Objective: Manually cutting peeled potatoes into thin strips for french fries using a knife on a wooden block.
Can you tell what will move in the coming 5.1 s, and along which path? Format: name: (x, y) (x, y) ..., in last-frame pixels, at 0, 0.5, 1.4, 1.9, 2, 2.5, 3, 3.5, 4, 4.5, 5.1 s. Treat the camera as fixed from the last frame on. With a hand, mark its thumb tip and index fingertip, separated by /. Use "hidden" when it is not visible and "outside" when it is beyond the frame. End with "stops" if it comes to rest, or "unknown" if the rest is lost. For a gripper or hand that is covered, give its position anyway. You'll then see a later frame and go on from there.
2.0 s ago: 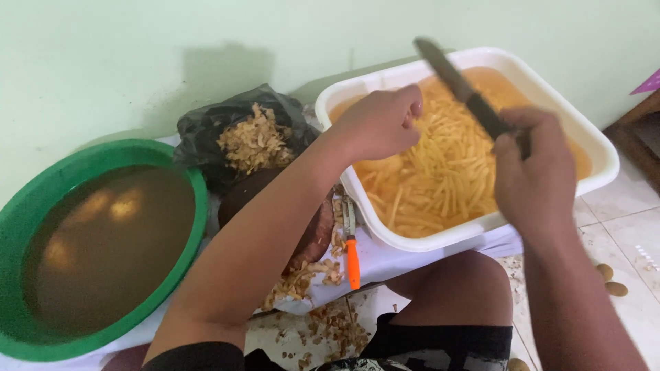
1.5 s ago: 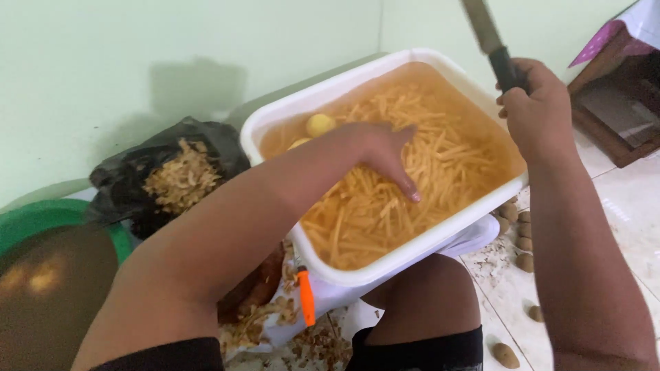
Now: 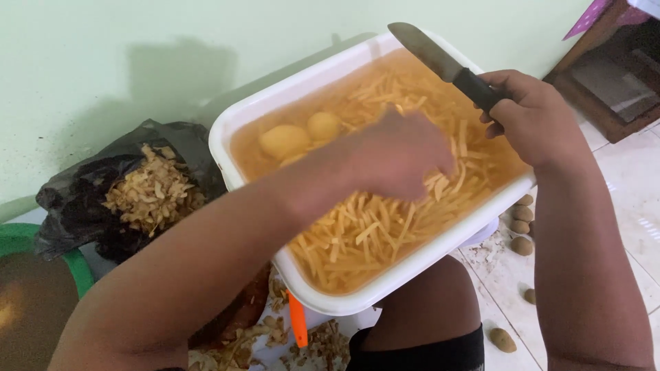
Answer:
black-handled kitchen knife: (458, 76) (454, 81) (456, 81) (454, 82) (454, 83) (455, 84) (458, 84) (457, 84) (457, 84) (458, 85) (484, 52)
small round peeled potato: (324, 126) (324, 126) (324, 126) (324, 126) (324, 126) (296, 117) (327, 115) (310, 100) (317, 143) stops
oblong peeled potato: (294, 161) (294, 161) (294, 161) (294, 161) (294, 161) (294, 161) (294, 161) (294, 161) (284, 184) (298, 168) (295, 160)
handful of potato strips: (435, 180) (417, 166) (396, 134) hidden hidden hidden hidden hidden hidden hidden hidden
left hand: (423, 189)/(454, 181) (391, 198)/(410, 166) (408, 156)/(412, 113) (285, 153)/(284, 164) (290, 190)/(315, 156) (289, 138)/(295, 115) (315, 132)/(331, 106) (297, 125)/(309, 84) (299, 174)/(300, 137) (301, 189)/(308, 141) (312, 183)/(311, 138)
right hand: (500, 110)/(472, 88) (498, 113)/(467, 93) (498, 111)/(470, 93) (498, 113)/(469, 93) (498, 115)/(469, 96) (501, 118)/(470, 96) (506, 117)/(473, 96) (503, 114)/(472, 95) (507, 117)/(473, 97) (505, 119)/(473, 97) (519, 100)/(507, 54)

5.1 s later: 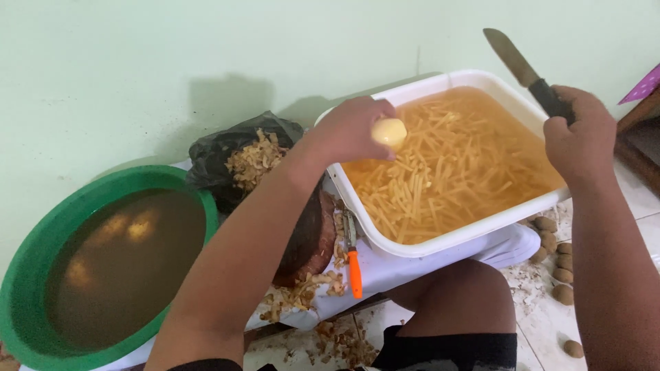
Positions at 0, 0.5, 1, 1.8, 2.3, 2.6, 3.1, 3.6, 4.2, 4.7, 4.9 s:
black-handled kitchen knife: (534, 85) (563, 104) (522, 127) (324, 239) (306, 250) (302, 249) (299, 246) (291, 236) (288, 235) (291, 237) (291, 239)
oblong peeled potato: (389, 132) (389, 133) (395, 124) (282, 221) (273, 227) stops
left hand: (391, 157)/(394, 127) (381, 161)/(397, 111) (404, 146)/(405, 98) (302, 229)/(277, 198) (284, 242)/(264, 215) (281, 239)/(264, 218) (281, 238)/(267, 212) (277, 237)/(266, 214) (282, 243)/(264, 205) stops
right hand: (561, 123)/(553, 88) (557, 162)/(563, 122) (527, 188)/(524, 156) (347, 286)/(335, 244) (325, 291)/(313, 251) (322, 294)/(309, 254) (319, 295)/(308, 252) (317, 286)/(300, 245) (316, 282)/(298, 245) (322, 279)/(302, 246) (321, 289)/(300, 254)

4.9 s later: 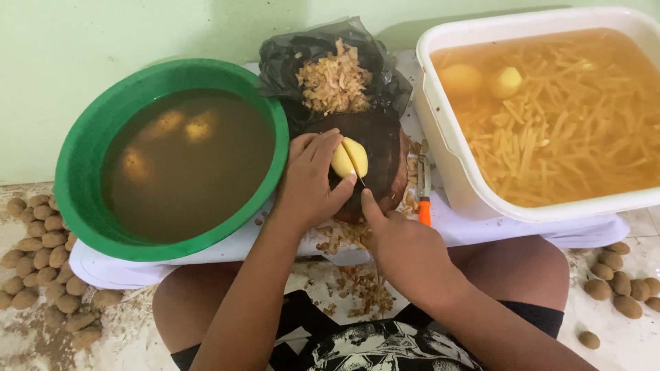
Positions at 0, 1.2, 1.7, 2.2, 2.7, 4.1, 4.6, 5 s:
black-handled kitchen knife: (360, 179) (361, 182) (361, 182) (361, 184) (357, 195) (355, 199) (350, 183) (353, 186)
oblong peeled potato: (349, 159) (338, 171) (340, 171) (339, 170) stops
left hand: (354, 177)/(340, 138) (341, 190)/(336, 154) (343, 192)/(335, 160) (342, 191)/(333, 158) (341, 191)/(335, 162) (338, 188)/(329, 165) stops
right hand: (384, 237)/(367, 196) (379, 236)/(371, 189) (377, 237)/(371, 192) (378, 241)/(368, 194) (386, 254)/(364, 206) (374, 255)/(360, 210) (375, 238)/(359, 191) (381, 244)/(365, 196)

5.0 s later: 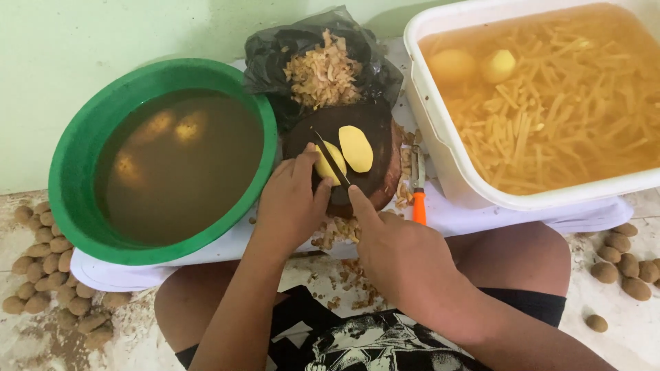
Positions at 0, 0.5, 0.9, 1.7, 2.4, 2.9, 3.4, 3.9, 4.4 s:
black-handled kitchen knife: (344, 181) (342, 183) (342, 188) (341, 185) (378, 184) (361, 191) (354, 195) (341, 186) (341, 189)
left hand: (328, 182)/(319, 162) (326, 183)/(317, 160) (324, 183)/(316, 159) (322, 184)/(313, 156) (294, 185)/(314, 182) (309, 170)/(309, 159) (301, 198)/(311, 201) (321, 183)/(314, 165) (321, 182)/(312, 170)
right hand: (375, 239)/(357, 191) (378, 243)/(351, 194) (370, 243)/(351, 196) (370, 242)/(351, 194) (398, 235)/(392, 184) (379, 246)/(373, 194) (372, 250)/(364, 202) (363, 241)/(350, 194) (366, 246)/(354, 197)

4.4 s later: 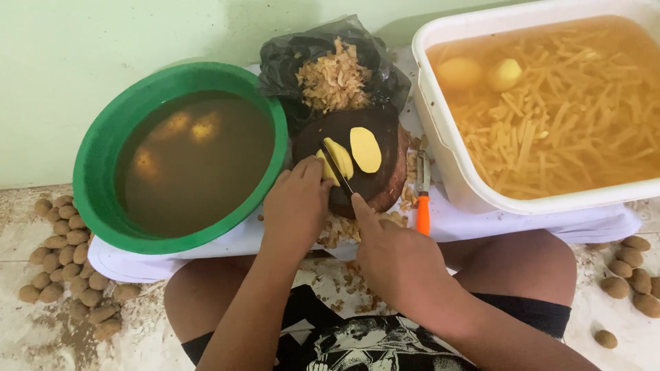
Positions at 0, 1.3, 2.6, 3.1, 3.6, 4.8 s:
black-handled kitchen knife: (348, 190) (347, 184) (349, 188) (346, 191) (344, 190) (334, 189)
right hand: (370, 246)/(359, 198) (364, 240)/(357, 190) (369, 245)/(359, 195) (368, 244)/(356, 198) (364, 245)/(353, 197) (367, 245)/(342, 199)

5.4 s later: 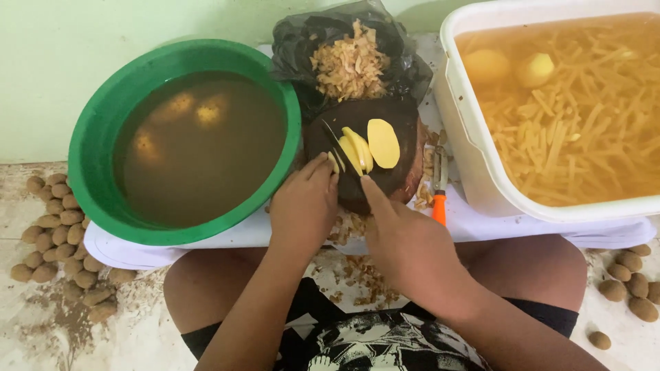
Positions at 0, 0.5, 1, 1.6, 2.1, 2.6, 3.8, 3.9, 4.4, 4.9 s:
black-handled kitchen knife: (357, 172) (369, 191) (367, 198) (411, 186) (419, 193) (406, 213) (371, 226) (361, 219) (383, 184) (393, 183)
oblong peeled potato: (350, 153) (351, 153) (349, 155) (357, 153) (359, 151) (359, 154) (354, 154) (355, 154) (361, 150) (370, 145)
left hand: (331, 177)/(331, 165) (328, 178)/(335, 160) (333, 184)/(325, 151) (364, 180)/(346, 138) (347, 164)/(345, 151) (341, 149)/(343, 143) (344, 117)/(351, 108) (339, 118)/(345, 109) (334, 158)/(346, 155) (341, 152)/(346, 150)
right hand: (377, 224)/(368, 181) (406, 239)/(372, 201) (393, 249)/(382, 202) (427, 236)/(427, 193) (434, 244)/(434, 202) (426, 264)/(423, 227) (403, 270)/(388, 232) (386, 261)/(369, 221) (395, 230)/(392, 188) (410, 222)/(402, 185)

